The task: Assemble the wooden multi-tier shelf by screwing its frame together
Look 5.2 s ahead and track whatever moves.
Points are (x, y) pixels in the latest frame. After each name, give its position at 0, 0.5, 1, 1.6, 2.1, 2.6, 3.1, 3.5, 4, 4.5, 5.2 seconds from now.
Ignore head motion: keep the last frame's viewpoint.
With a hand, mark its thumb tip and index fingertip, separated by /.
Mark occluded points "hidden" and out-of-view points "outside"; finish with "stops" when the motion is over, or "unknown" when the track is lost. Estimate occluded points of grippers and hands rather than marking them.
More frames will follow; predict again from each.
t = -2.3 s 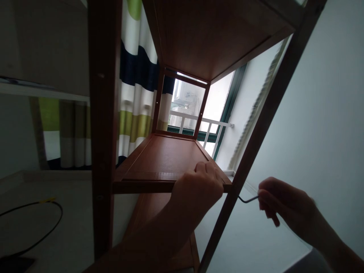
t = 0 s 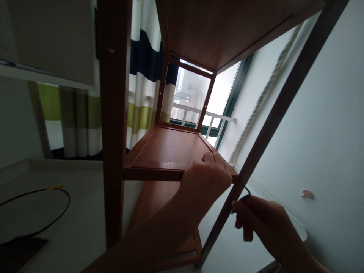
black L-shaped hex key: (246, 195) (242, 191) (240, 192) (264, 179) (247, 189) (248, 188) (251, 190) (254, 192) (249, 201) (240, 199) (244, 198)
right hand: (235, 206)/(237, 219) (241, 192)/(231, 207) (248, 202)/(250, 193) (249, 186)/(247, 194) (250, 186)/(245, 193) (255, 190)/(244, 190) unknown

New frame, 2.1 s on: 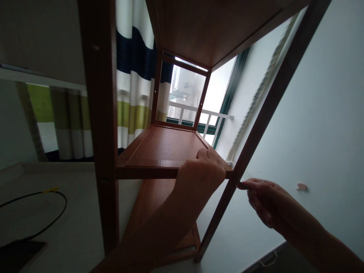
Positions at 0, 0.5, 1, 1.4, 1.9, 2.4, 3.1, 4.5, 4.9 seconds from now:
black L-shaped hex key: (242, 184) (242, 183) (246, 185) (248, 186) (243, 195) (234, 194) (238, 193) (237, 190) (241, 191)

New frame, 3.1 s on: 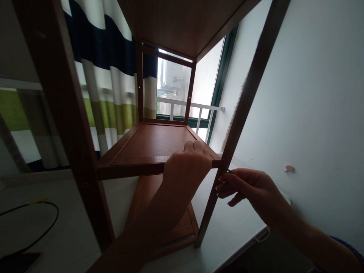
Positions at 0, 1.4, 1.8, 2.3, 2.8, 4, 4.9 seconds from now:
black L-shaped hex key: (225, 180) (225, 178) (228, 178) (229, 163) (239, 165) (247, 170) hidden
left hand: (190, 151)/(193, 161) (193, 150)/(195, 162) (193, 151)/(194, 162) (193, 150)/(194, 163) (220, 170)/(198, 163) (218, 163)/(208, 161) unknown
right hand: (226, 175)/(219, 182) (227, 182)/(231, 177) (240, 192)/(232, 194) (227, 172)/(230, 168) (239, 167)/(240, 168) (255, 179)/(249, 179) unknown

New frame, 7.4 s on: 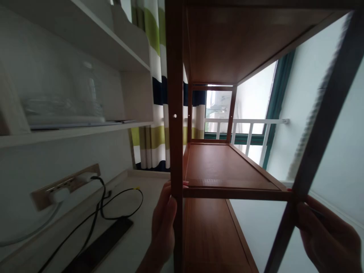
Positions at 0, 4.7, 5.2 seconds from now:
wooden three-tier shelf: (225, 163) (187, 165) (194, 159)
right hand: (295, 204)/(299, 195) (194, 204)/(188, 188) unknown

